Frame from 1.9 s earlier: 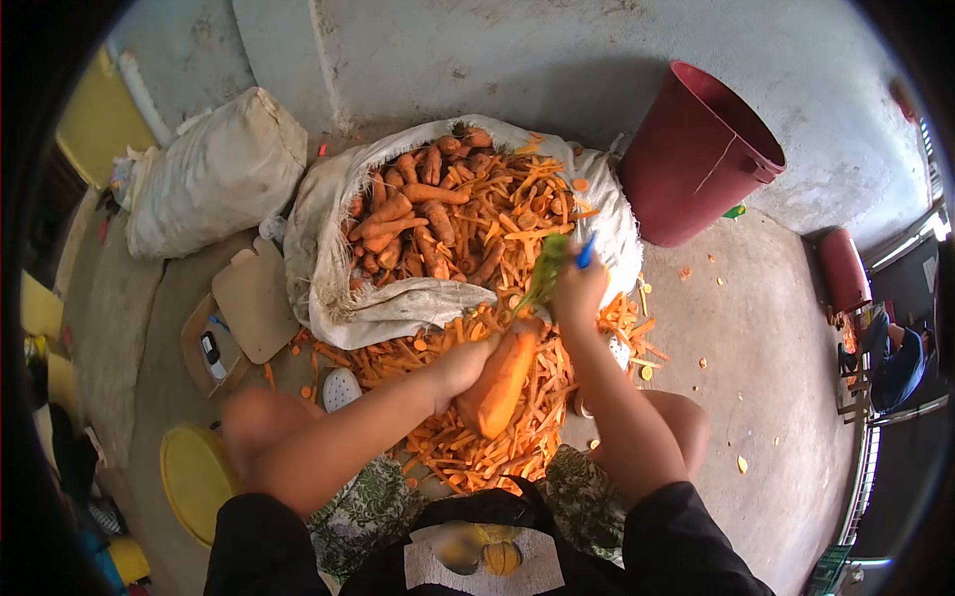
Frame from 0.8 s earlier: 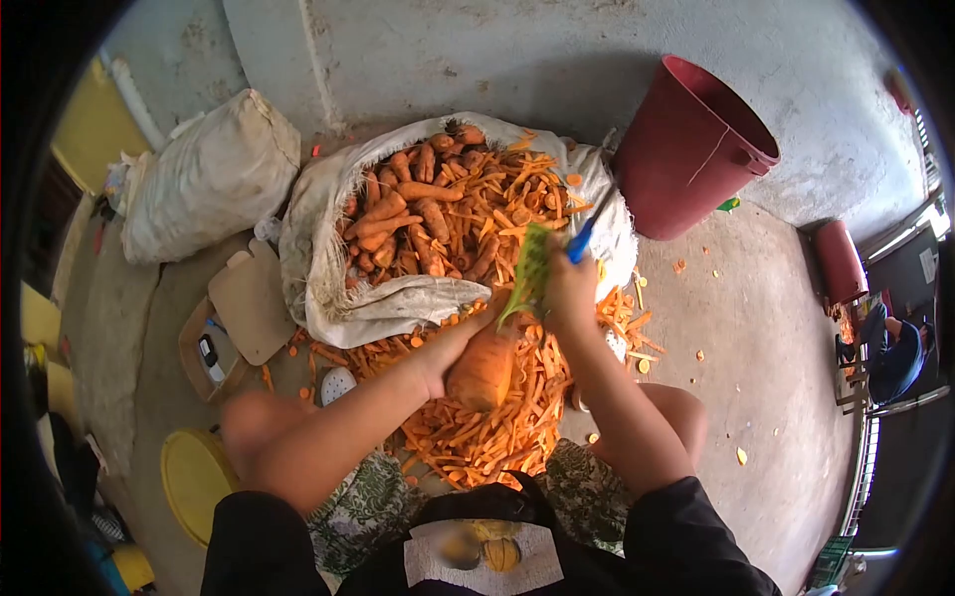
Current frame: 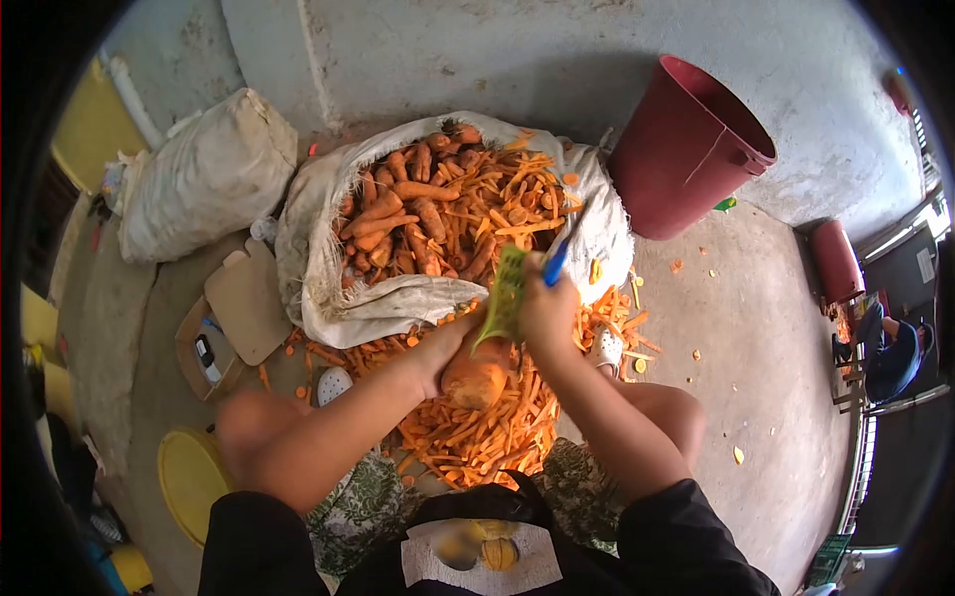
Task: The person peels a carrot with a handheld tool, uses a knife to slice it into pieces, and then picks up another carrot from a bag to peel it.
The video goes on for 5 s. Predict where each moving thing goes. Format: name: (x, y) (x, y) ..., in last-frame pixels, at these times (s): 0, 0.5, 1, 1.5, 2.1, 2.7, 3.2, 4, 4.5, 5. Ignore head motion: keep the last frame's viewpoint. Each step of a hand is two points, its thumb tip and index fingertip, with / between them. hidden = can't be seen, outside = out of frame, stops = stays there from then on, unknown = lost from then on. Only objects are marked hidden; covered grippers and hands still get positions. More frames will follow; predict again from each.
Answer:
large carrot: (479, 370) (486, 352) (478, 344) (470, 322) (468, 362) (460, 368) (492, 371) (488, 372) (471, 374) (467, 344)
green grater-peeler: (503, 302) (564, 262) (500, 311) (518, 295) (487, 311) (469, 316) (555, 266) (552, 265) (496, 298) (514, 283)
blue-handled knife: (563, 250) (621, 234) (547, 260) (582, 250) (528, 259) (512, 254) (606, 234) (607, 233) (539, 255) (580, 232)
left hand: (487, 308)/(513, 328) (486, 309)/(511, 328) (482, 299)/(510, 311) (470, 291)/(499, 301) (470, 301)/(498, 318) (467, 309)/(491, 325) (494, 333)/(510, 361) (500, 331)/(511, 362) (486, 324)/(504, 345) (461, 305)/(485, 321)
right hand: (530, 256)/(519, 274) (598, 233)/(583, 243) (525, 262)/(523, 282) (549, 251)/(542, 273) (509, 266)/(506, 285) (486, 261)/(486, 283) (588, 233)/(577, 249) (586, 237)/(576, 251) (520, 261)/(520, 273) (545, 238)/(535, 257)

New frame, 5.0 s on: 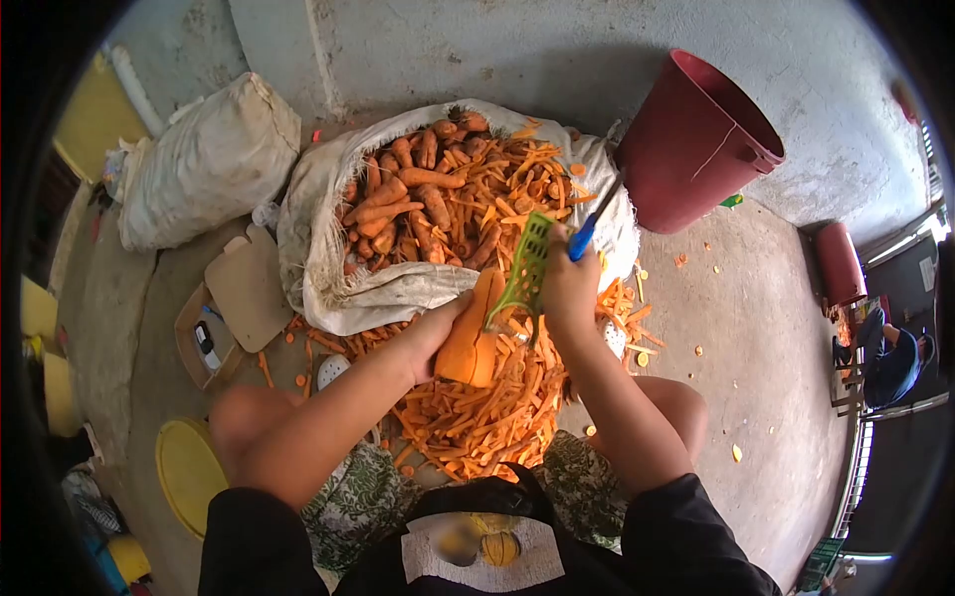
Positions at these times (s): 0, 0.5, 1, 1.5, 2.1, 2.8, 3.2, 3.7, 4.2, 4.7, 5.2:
large carrot: (473, 334) (478, 338) (484, 352) (448, 322) (446, 291) (452, 284) (457, 315) (462, 318) (452, 302) (433, 287) (435, 284)
green grater-peeler: (524, 273) (499, 297) (555, 250) (538, 278) (511, 337) (512, 345) (524, 319) (516, 328) (521, 345) (520, 372) (528, 375)
blue-handled knife: (592, 222) (543, 241) (606, 215) (564, 222) (477, 285) (486, 299) (521, 254) (513, 258) (496, 268) (463, 324) (463, 336)
left hand: (468, 294)/(492, 311) (479, 293)/(503, 310) (503, 325)/(504, 331) (472, 291)/(472, 297) (467, 305)/(461, 265) (460, 308)/(457, 260) (460, 334)/(460, 291) (469, 337)/(469, 290) (438, 255)/(460, 271) (421, 249)/(451, 265) (421, 242)/(454, 258)
right hand: (557, 227)/(546, 246) (524, 252)/(526, 271) (585, 212)/(582, 234) (546, 229)/(553, 241) (503, 297)/(503, 280) (501, 305)/(497, 289) (514, 269)/(522, 281) (504, 272)/(514, 283) (495, 286)/(507, 288) (498, 334)/(497, 311) (501, 337)/(502, 317)

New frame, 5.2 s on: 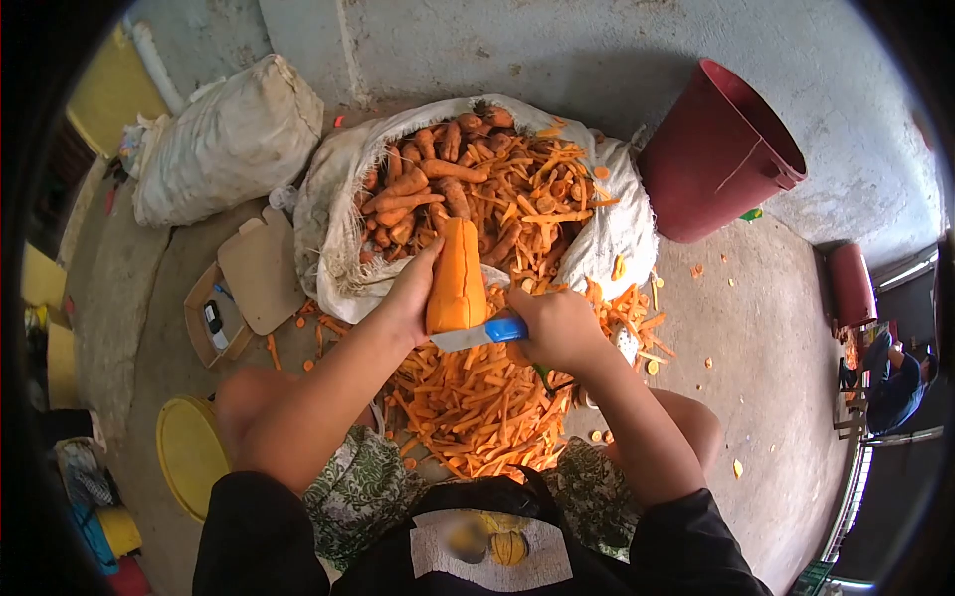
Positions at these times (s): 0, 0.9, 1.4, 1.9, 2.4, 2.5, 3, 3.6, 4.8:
large carrot: (457, 279) (479, 301) (472, 315) (456, 291) (454, 280) (457, 281) (472, 302) (455, 277) (460, 283)
green grater-peeler: (545, 377) (538, 328) (562, 305) (534, 342) (537, 378) (537, 377) (536, 351) (527, 364) (525, 366)
blue-handled knife: (482, 334) (516, 270) (559, 246) (505, 283) (482, 339) (483, 335) (506, 287) (493, 317) (501, 295)
left hand: (446, 236)/(478, 254) (471, 256)/(498, 275) (487, 292)/(491, 292) (452, 241)/(473, 263) (442, 238)/(468, 258) (445, 237)/(472, 257) (462, 255)/(488, 281) (444, 245)/(474, 259) (449, 262)/(469, 272)
right hand: (520, 337)/(523, 317) (535, 286)/(546, 284) (568, 268)/(572, 274) (528, 302)/(530, 296) (513, 340)/(528, 326) (519, 335)/(531, 324) (528, 310)/(536, 303) (524, 326)/(530, 318) (523, 317)/(530, 323)

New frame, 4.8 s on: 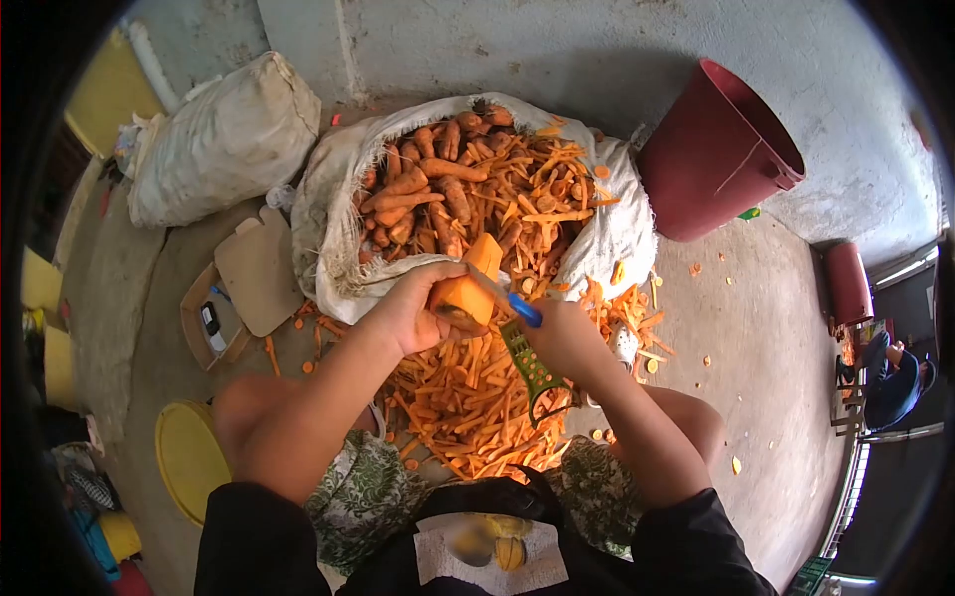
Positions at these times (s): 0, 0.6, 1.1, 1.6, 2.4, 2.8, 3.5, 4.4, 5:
large carrot: (467, 285) (486, 289) (482, 285) (488, 292) (494, 295) (486, 284) (481, 299) (463, 302) (469, 294)
green grater-peeler: (533, 368) (529, 370) (530, 380) (527, 392) (561, 321) (529, 382) (559, 307) (532, 346) (532, 325)
blue-handled knife: (507, 297) (513, 305) (503, 314) (499, 328) (562, 261) (501, 318) (574, 248) (498, 291) (513, 269)
left hand: (456, 264)/(476, 274) (488, 328)/(496, 262) (477, 309)/(486, 293) (486, 327)/(496, 293) (483, 323)/(500, 292) (478, 309)/(492, 286) (474, 315)/(484, 286) (483, 302)/(482, 290) (482, 304)/(478, 281)
right hand: (531, 319)/(537, 324) (534, 327)/(542, 328) (522, 337)/(536, 338) (521, 354)/(532, 351) (566, 287)/(574, 295) (521, 342)/(528, 344) (563, 268)/(570, 283) (527, 307)/(531, 302) (534, 292)/(541, 284)

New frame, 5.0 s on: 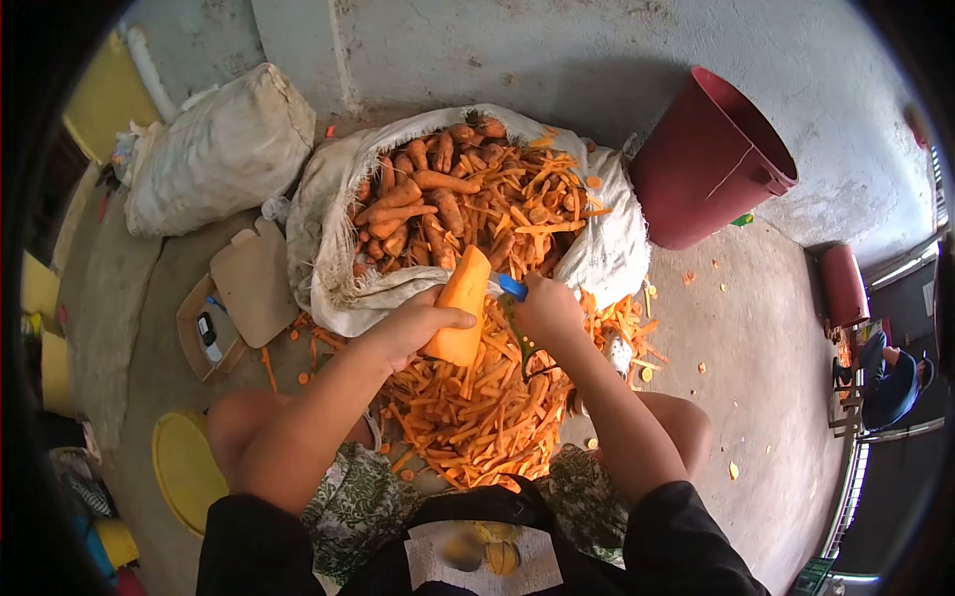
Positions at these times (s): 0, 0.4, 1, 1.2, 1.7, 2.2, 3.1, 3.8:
large carrot: (460, 307) (454, 320) (482, 331) (490, 335) (482, 312) (474, 321) (474, 310) (469, 313)
green grater-peeler: (524, 337) (563, 316) (533, 381) (535, 387) (519, 359) (526, 350) (533, 356) (528, 348)
blue-handled knife: (504, 282) (564, 265) (505, 291) (503, 288) (531, 274) (520, 278) (515, 303) (518, 283)
left hand: (472, 317)/(469, 294) (471, 348)/(467, 299) (471, 335)/(496, 305) (473, 343)/(513, 328) (478, 347)/(477, 300) (490, 347)/(469, 319) (475, 353)/(448, 323) (477, 345)/(457, 312)
right hand: (525, 304)/(532, 296) (568, 288)/(573, 299) (498, 325)/(508, 334) (493, 324)/(494, 333) (508, 305)/(503, 313) (519, 303)/(528, 311) (531, 317)/(543, 317) (521, 304)/(530, 311)

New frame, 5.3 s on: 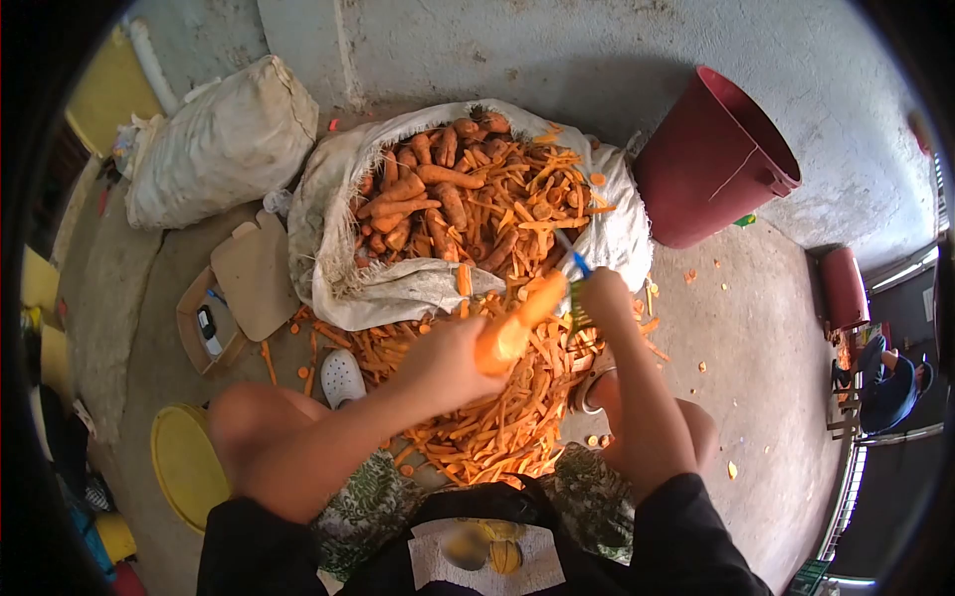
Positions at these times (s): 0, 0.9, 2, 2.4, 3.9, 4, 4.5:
large carrot: (507, 337) (466, 293) (508, 309) (535, 309) (491, 289) (490, 291) (494, 299)
green grater-peeler: (577, 310) (522, 363) (491, 397) (532, 366) (538, 367) stops
blue-handled knife: (575, 256) (512, 292) (483, 339) (561, 260) (528, 309) (528, 310) (527, 319)
left hand: (502, 376)/(482, 339) (459, 322)/(452, 273) (520, 333)/(522, 273) (525, 341)/(521, 286) (496, 323)/(483, 275) (493, 328)/(485, 273) (478, 331)/(474, 278)
right hand: (580, 289)/(586, 298) (497, 322)/(523, 339) (464, 366)/(462, 365) (525, 302)/(514, 289) (529, 329)/(532, 330) (526, 332)/(529, 335) (520, 339)/(526, 345)

